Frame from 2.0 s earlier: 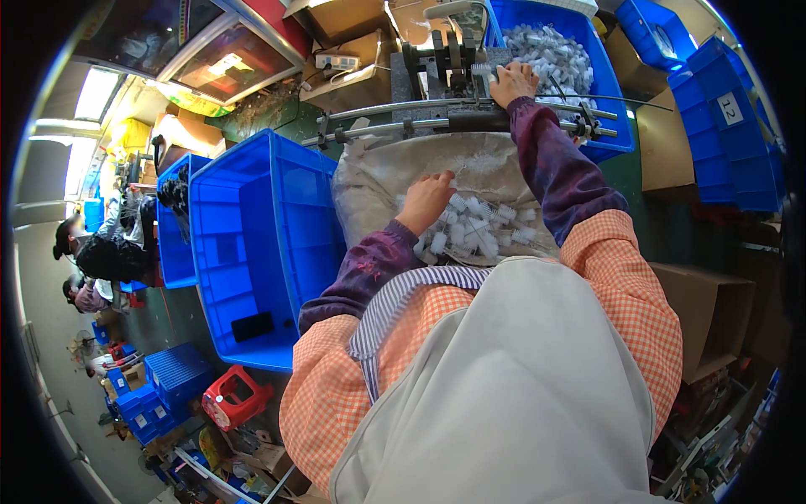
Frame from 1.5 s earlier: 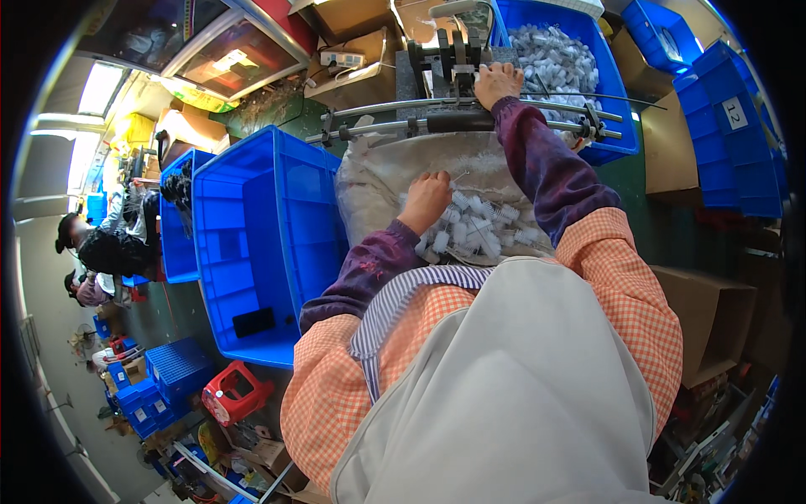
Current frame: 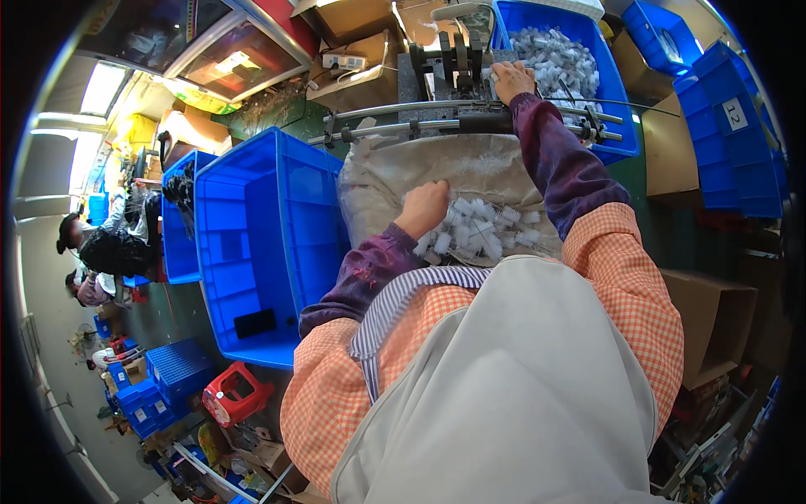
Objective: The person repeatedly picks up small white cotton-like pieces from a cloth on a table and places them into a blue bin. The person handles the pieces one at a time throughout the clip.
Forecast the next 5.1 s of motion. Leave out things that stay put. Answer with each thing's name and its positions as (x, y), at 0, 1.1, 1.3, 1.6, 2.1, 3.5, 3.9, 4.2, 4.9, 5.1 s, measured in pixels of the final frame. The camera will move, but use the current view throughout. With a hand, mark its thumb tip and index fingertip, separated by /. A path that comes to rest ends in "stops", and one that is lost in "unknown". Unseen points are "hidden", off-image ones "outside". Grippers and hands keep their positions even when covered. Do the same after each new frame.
left hand: (446, 199)/(440, 194) (443, 180)/(445, 169) (445, 183)/(446, 172) (445, 187)/(449, 176) (464, 155)/(459, 151) (479, 151)/(470, 138) (479, 150)/(469, 138) unknown
right hand: (496, 75)/(495, 72) (492, 72)/(493, 69) (492, 71)/(492, 69) (492, 72)/(491, 69) (502, 86)/(501, 80) (497, 75)/(498, 70) (497, 75)/(498, 69) (498, 76)/(498, 71) (504, 79)/(512, 73) (493, 81)/(501, 76)

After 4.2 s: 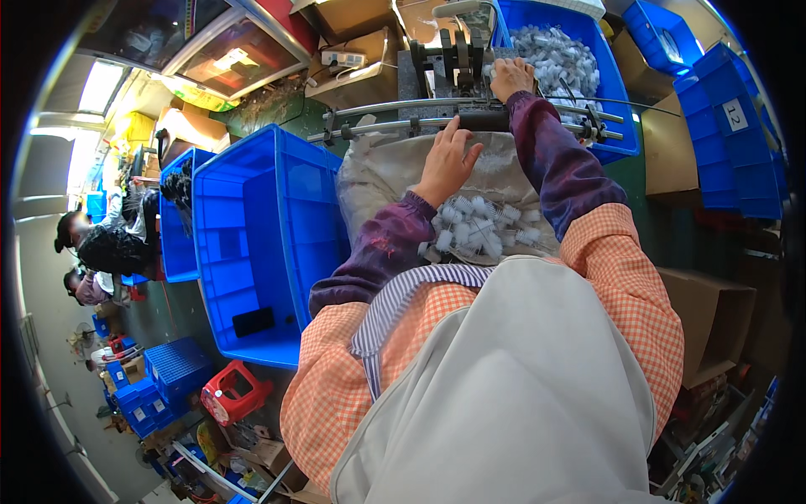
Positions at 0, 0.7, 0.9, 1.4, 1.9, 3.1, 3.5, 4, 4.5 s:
small white bristle brush: hidden hidden hidden (438, 194) (435, 167) (499, 72) (491, 71) stops
right hand: (499, 74)/(499, 69) (505, 77)/(512, 71) (494, 79)/(502, 74) (488, 78)/(493, 73) (521, 73)/(516, 67) (504, 74)/(503, 70) (500, 73)/(498, 69) stops

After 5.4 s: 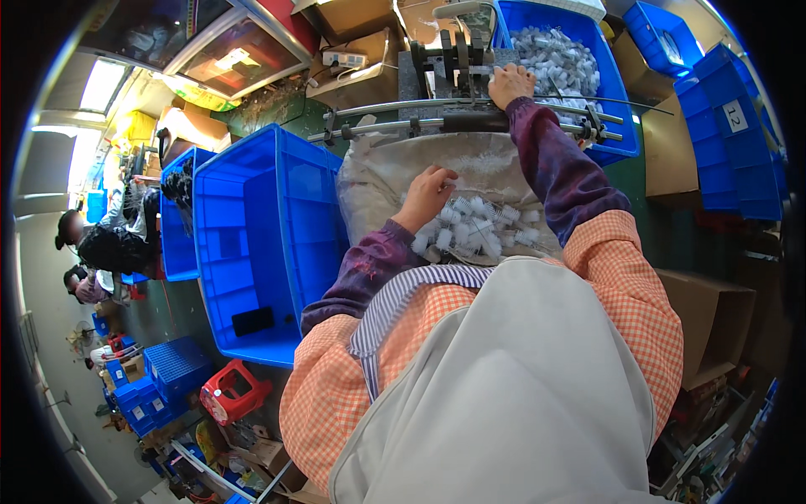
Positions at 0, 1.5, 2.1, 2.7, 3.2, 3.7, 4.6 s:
small white bristle brush: (447, 188) (489, 71) (489, 71) (477, 69) (489, 70) (544, 78) hidden
small white bristle brush: hidden (447, 207) (436, 185) (444, 183) (440, 176) (459, 167) (492, 71)
left hand: (452, 188)/(454, 179) (443, 213)/(440, 208) (444, 184)/(435, 180) (453, 189)/(450, 175) (440, 182)/(445, 168) (465, 168)/(466, 158) (463, 186)/(458, 170)
right hand: (494, 78)/(498, 74) (497, 71)/(496, 67) (495, 70)/(492, 65) (487, 78)/(494, 73) (502, 77)/(505, 73) (542, 81)/(546, 71) (498, 73)/(495, 70)

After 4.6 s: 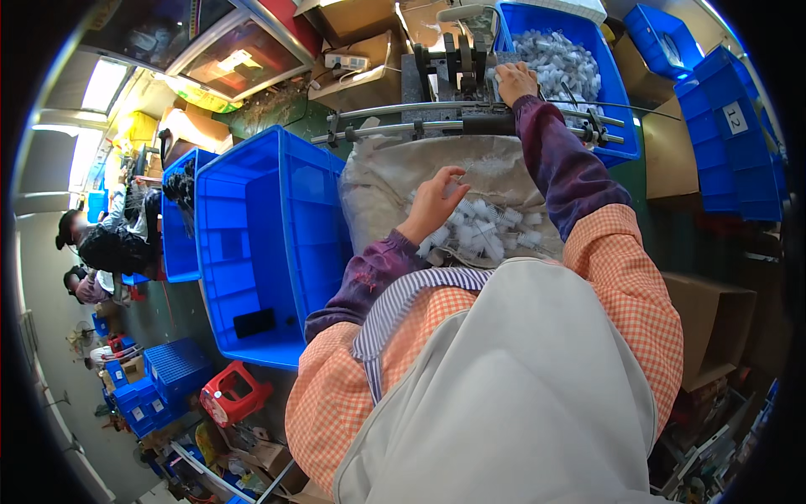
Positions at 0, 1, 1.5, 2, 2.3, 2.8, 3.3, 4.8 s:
small white bristle brush: (494, 74) (472, 75) (533, 65) hidden hidden hidden hidden hidden
small white bristle brush: (452, 188) (451, 188) (467, 169) (500, 90) (493, 74) (492, 74) (494, 75) hidden
small white bristle brush: hidden hidden hidden hidden hidden (454, 199) (452, 199) (488, 122)
left hand: (466, 189)/(460, 173) (457, 186)/(461, 177) (460, 171)/(463, 161) (468, 194)/(460, 169) (448, 230)/(450, 220) (457, 200)/(452, 197) (451, 200)/(456, 192) (480, 151)/(471, 135)
right hand: (499, 76)/(497, 73) (483, 80)/(486, 76) (545, 71)/(546, 70) (503, 94)/(499, 90) (501, 76)/(499, 72) (497, 75)/(498, 70) (506, 79)/(510, 71) (495, 120)/(485, 111)

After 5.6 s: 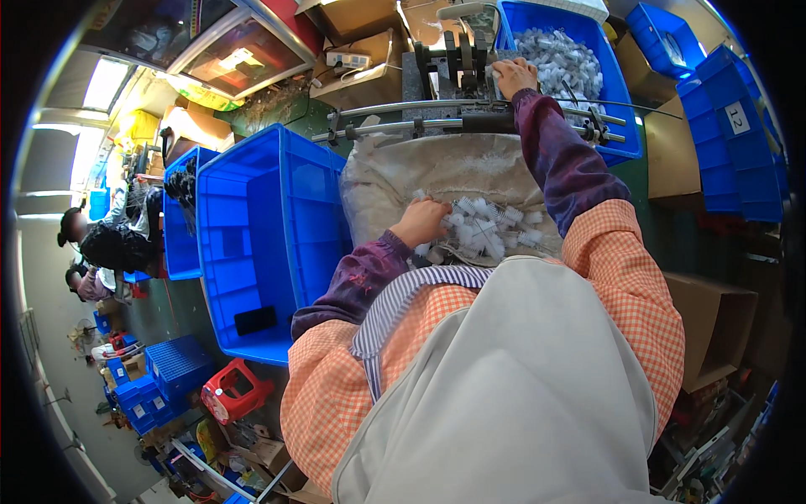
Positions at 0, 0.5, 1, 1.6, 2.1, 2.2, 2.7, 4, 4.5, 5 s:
small white bristle brush: (491, 72) (487, 72) (486, 72) (517, 119) hidden hidden hidden hidden hidden hidden
small white bristle brush: hidden (447, 208) (432, 193) (480, 151) (496, 73) (493, 72) (491, 73) (484, 74) (503, 72) (509, 128)
small white bristle brush: hidden hidden hidden hidden hidden hidden hidden (440, 211) (430, 187) (481, 149)
left hand: (441, 232)/(447, 211) (433, 220)/(438, 215) (425, 192)/(432, 183) (481, 159)/(479, 142) (436, 235)/(437, 218) (436, 235)/(437, 224) (441, 229)/(440, 213) (436, 219)/(438, 210) (433, 190)/(431, 184) (469, 153)/(468, 148)
right hand: (499, 74)/(495, 69) (496, 81)/(503, 76) (498, 82)/(502, 76) (518, 114)/(508, 98) (503, 73)/(502, 71) (500, 72)/(499, 70) (496, 72)/(495, 67) (483, 79)/(489, 75) (515, 76)/(515, 74) (506, 123)/(497, 111)

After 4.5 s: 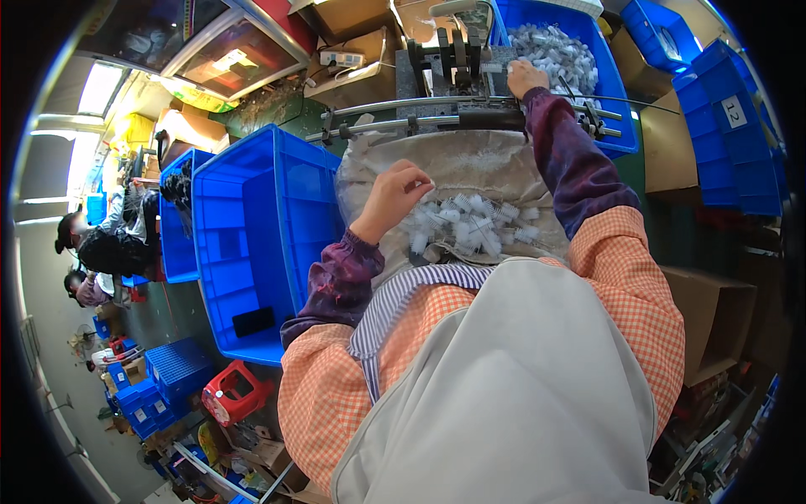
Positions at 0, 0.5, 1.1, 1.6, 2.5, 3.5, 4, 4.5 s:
small white bristle brush: (496, 68) (503, 125) hidden hidden hidden hidden hidden hidden
small white bristle brush: (424, 185) (475, 146) (487, 70) (488, 68) (497, 68) hidden hidden hidden
small white bristle brush: hidden hidden (426, 195) (428, 191) (444, 172) (487, 68) (488, 69) (459, 68)
small white bristle brush: hidden hidden hidden hidden hidden hidden (461, 194) (452, 175)
left hand: (428, 188)/(425, 183) (463, 151)/(462, 146) (426, 200)/(421, 192) (427, 189)/(430, 181) (437, 176)/(445, 168) (468, 212)/(471, 202) (451, 197)/(457, 192) (448, 175)/(450, 172)
right hand: (508, 72)/(509, 70) (500, 120)/(490, 108) (493, 70)/(492, 66) (501, 74)/(507, 69) (511, 72)/(512, 68) (495, 70)/(493, 67) (500, 74)/(506, 69) (471, 76)/(476, 72)

